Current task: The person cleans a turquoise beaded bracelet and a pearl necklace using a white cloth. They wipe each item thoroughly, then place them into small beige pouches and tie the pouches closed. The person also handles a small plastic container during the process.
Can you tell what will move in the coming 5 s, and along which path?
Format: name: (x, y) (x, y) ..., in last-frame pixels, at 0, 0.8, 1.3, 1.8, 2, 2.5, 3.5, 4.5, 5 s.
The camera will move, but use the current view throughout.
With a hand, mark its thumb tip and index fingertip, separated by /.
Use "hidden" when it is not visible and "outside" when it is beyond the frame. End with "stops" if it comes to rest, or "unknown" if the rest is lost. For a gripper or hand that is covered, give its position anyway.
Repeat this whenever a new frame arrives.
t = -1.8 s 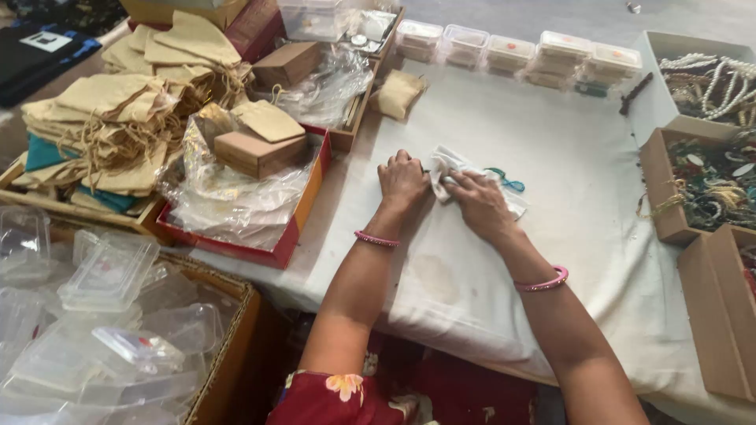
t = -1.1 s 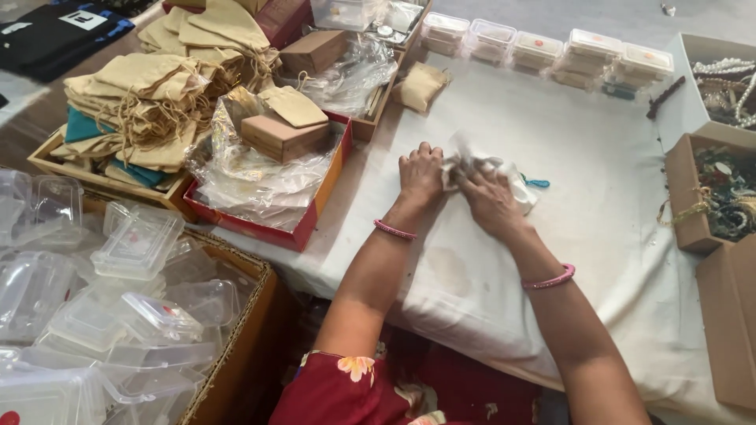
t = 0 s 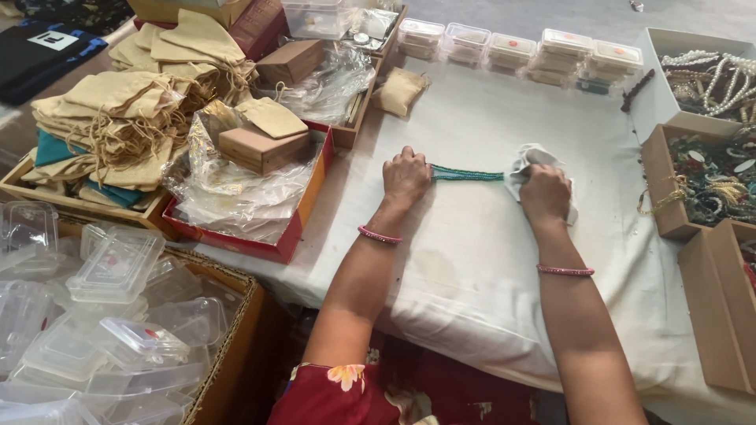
white cloth: (534, 165) (544, 168) (485, 167) (527, 147) (464, 168) (532, 133) (500, 162) (604, 189) (604, 189)
turquoise bead strand: (465, 175) (474, 176) (528, 176) (469, 173) (510, 174) (463, 174) (456, 174) (468, 179) (460, 172)
left hand: (430, 165)/(421, 167) (433, 168)/(434, 165) (430, 165)/(432, 156) (432, 162)/(438, 157) (432, 163)/(431, 157) (430, 169)/(428, 167) (431, 173)/(430, 168) (465, 177)/(459, 177) (453, 174)/(469, 145)
right hand: (530, 174)/(528, 175) (541, 172)/(537, 168) (445, 192)/(448, 175) (524, 164)/(521, 146) (464, 195)/(451, 169) (523, 161)/(524, 144) (492, 191)/(494, 174) (479, 170)/(483, 165) (463, 185)/(465, 173)

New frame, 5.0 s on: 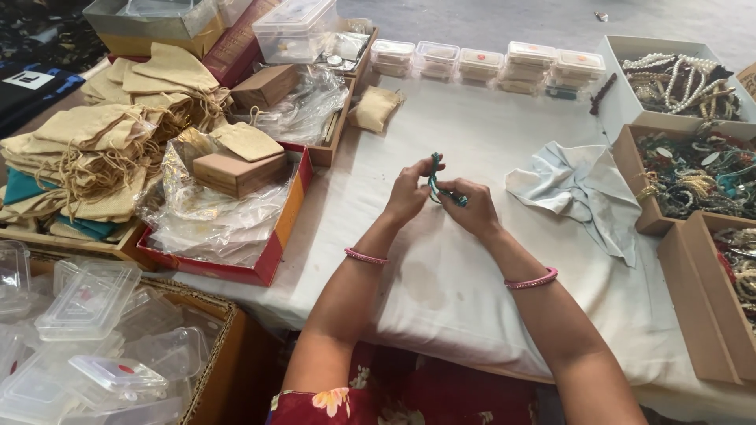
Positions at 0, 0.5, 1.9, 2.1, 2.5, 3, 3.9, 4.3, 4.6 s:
turquoise bead strand: (435, 182) (449, 194) (436, 177) (436, 171) (438, 175) (431, 182) (441, 184) (448, 198) (449, 196)
left hand: (428, 184)/(441, 156) (447, 189)/(448, 194) (439, 172)/(449, 168) (439, 178)/(447, 158) (435, 189)/(440, 167) (439, 189)/(433, 180) (447, 189)/(440, 180) (441, 196)/(439, 189) (442, 201)/(440, 194)
right hand: (438, 194)/(440, 183) (459, 187)/(467, 186) (444, 190)/(456, 184) (442, 190)/(452, 180) (441, 197)/(446, 188) (444, 191)/(452, 181) (453, 186)/(455, 184) (452, 181)/(441, 178) (452, 184)/(444, 180)

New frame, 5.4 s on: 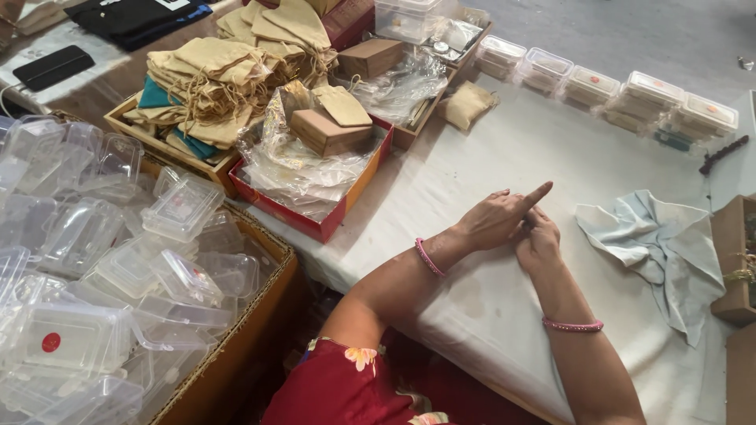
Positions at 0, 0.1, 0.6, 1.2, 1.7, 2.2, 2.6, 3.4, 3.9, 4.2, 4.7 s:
small clear zip bag: hidden hidden hidden hidden hidden hidden (433, 58) (440, 78) (500, 190) (503, 179) (501, 190)
left hand: (517, 220)/(544, 182) (521, 225)/(546, 178) (459, 151)/(463, 124) (382, 77)/(382, 74) (445, 66)/(432, 47) (445, 63)/(418, 48) (423, 45)/(421, 37) (436, 94)/(431, 91) (490, 196)/(494, 185) (494, 191)/(498, 187) (498, 205)/(493, 187)
right hand: (530, 207)/(520, 198) (528, 203)/(520, 193) (525, 198)/(515, 191) (522, 206)/(511, 198) (523, 201)/(512, 191) (519, 204)/(508, 195) (516, 199)/(505, 190) (516, 206)/(504, 198) (524, 202)/(513, 193) stops

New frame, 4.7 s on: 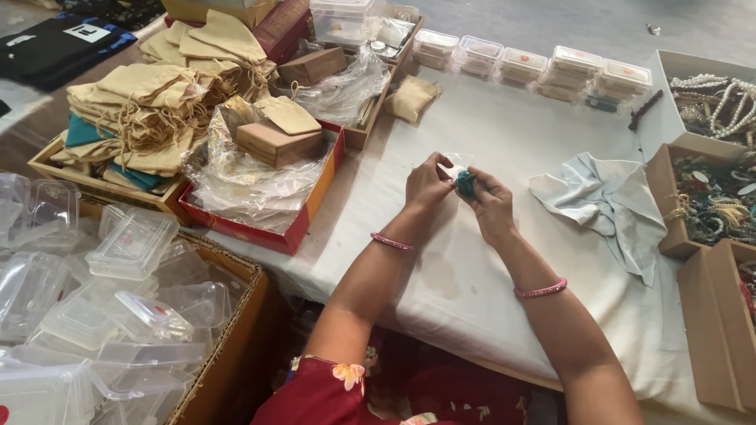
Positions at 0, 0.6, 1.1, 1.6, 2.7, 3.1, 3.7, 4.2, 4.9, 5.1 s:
turquoise bead strand: (465, 182) (454, 183) (459, 186) (460, 188) (456, 199) (450, 195) (460, 197) (469, 191) (481, 184) (484, 182)
small clear zip bag: (456, 168) (463, 173) (476, 177) (462, 192) (464, 184) (460, 171) (452, 189) (451, 181) (463, 177) (483, 179)
beige drawstring pouch: hidden hidden hidden hidden hidden hidden hidden (153, 73) (450, 168) (457, 172)
left hand: (456, 182)/(449, 166) (458, 190)/(459, 181) (462, 186)/(464, 174) (455, 185)/(463, 175) (462, 184)/(471, 170) (456, 171)/(460, 167) (282, 46)/(280, 31) (160, 83)/(155, 90) (447, 168)/(442, 169) (455, 178)/(450, 176)
right hand: (480, 178)/(471, 166) (468, 185)/(460, 166) (463, 193)/(460, 181) (461, 190)/(467, 180) (473, 162)/(488, 159) (468, 173)/(466, 165) (451, 195)/(454, 178) (442, 197)/(451, 184) (460, 189)/(458, 181) (488, 176)/(488, 169)

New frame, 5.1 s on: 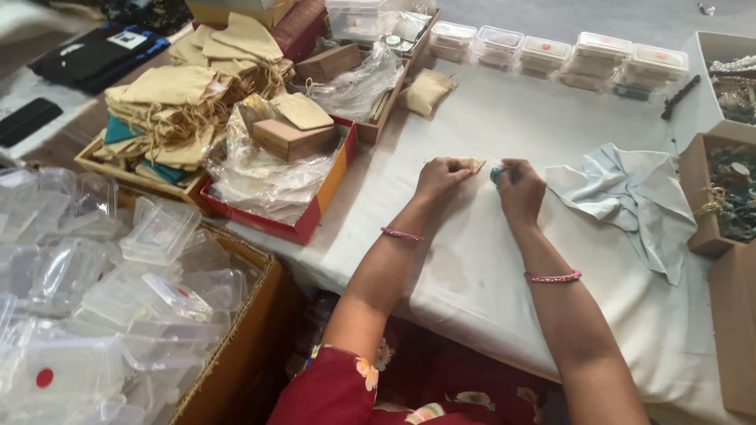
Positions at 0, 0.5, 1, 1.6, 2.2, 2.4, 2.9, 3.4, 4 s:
turquoise bead strand: (500, 175) (477, 186) (489, 176) (491, 182) (483, 177) (487, 185) (491, 190) (483, 192) (475, 193)
small clear zip bag: (499, 172) (476, 180) (490, 170) (495, 175) (486, 170) (490, 175) (493, 180) (487, 182) (471, 187)
beige drawstring pouch: (471, 165) (441, 163) (448, 162) (461, 165) stops
left hand: (470, 171)/(466, 170) (465, 167)/(466, 158) (460, 169)/(455, 155) (488, 184)/(478, 173) (485, 169)/(477, 177) (488, 175)/(477, 181) (480, 178)/(479, 176) (481, 173)/(476, 180) (480, 189)/(476, 182)
right hand: (504, 169)/(504, 162) (486, 177)/(483, 164) (493, 174)/(500, 160) (505, 175)/(517, 166) (485, 183)/(500, 170) (500, 174)/(504, 171) (504, 172)/(504, 177) (481, 187)/(501, 165) (484, 183)/(483, 174)

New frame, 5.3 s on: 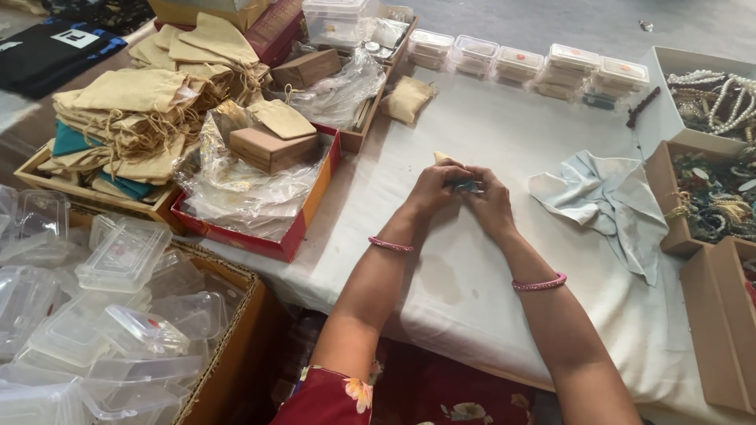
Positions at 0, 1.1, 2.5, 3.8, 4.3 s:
beige drawstring pouch: (444, 159) (472, 179) (451, 176) stops
left hand: (457, 186)/(470, 174) (466, 191)/(464, 185) (436, 185)/(441, 186) (447, 201)/(455, 186) (458, 192)/(458, 190)
right hand: (459, 192)/(465, 168) (472, 189)/(483, 183) (477, 189)/(472, 188) (462, 201)/(453, 192) (465, 187)/(466, 181)

